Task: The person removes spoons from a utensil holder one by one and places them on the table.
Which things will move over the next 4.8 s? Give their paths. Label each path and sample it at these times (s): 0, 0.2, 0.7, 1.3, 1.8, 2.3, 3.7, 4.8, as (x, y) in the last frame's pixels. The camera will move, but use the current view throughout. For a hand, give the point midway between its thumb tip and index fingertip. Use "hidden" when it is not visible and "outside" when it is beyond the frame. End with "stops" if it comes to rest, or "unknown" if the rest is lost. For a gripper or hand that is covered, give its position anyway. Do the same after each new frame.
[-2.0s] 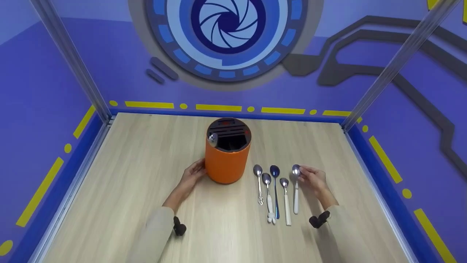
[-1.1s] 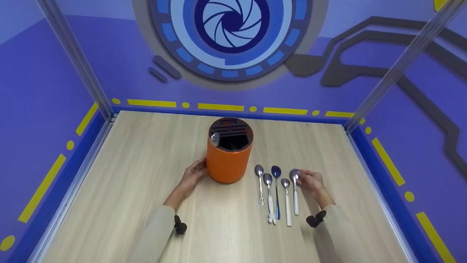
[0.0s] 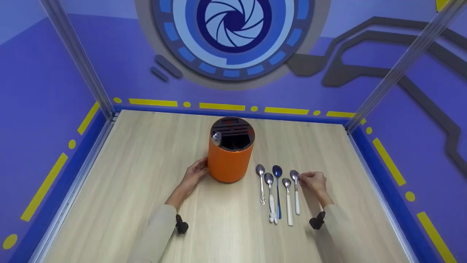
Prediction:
right hand: (302, 178) (304, 177) (297, 165) (282, 149) (262, 140) (241, 141) (224, 141) (234, 138)

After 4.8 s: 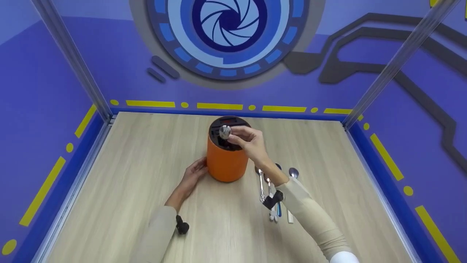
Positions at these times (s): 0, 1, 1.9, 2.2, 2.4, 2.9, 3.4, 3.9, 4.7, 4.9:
spoon with brown handle: (224, 139) (234, 134) (246, 132) (255, 135) (259, 138) (265, 142) (272, 148) (280, 153) (293, 164) (294, 166)
right hand: (232, 137) (243, 128) (260, 126) (268, 128) (271, 128) (276, 131) (283, 134) (291, 138) (303, 147) (304, 149)

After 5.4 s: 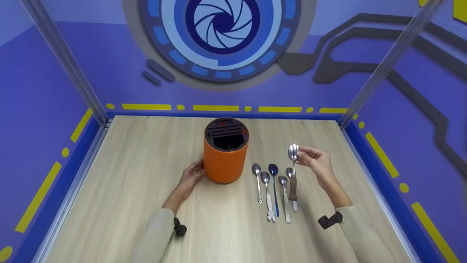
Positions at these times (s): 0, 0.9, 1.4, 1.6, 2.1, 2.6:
spoon with brown handle: (293, 172) (301, 184) (302, 189) (303, 191) (305, 196) (307, 200)
right hand: (300, 154) (306, 164) (308, 169) (308, 171) (310, 176) (311, 180)

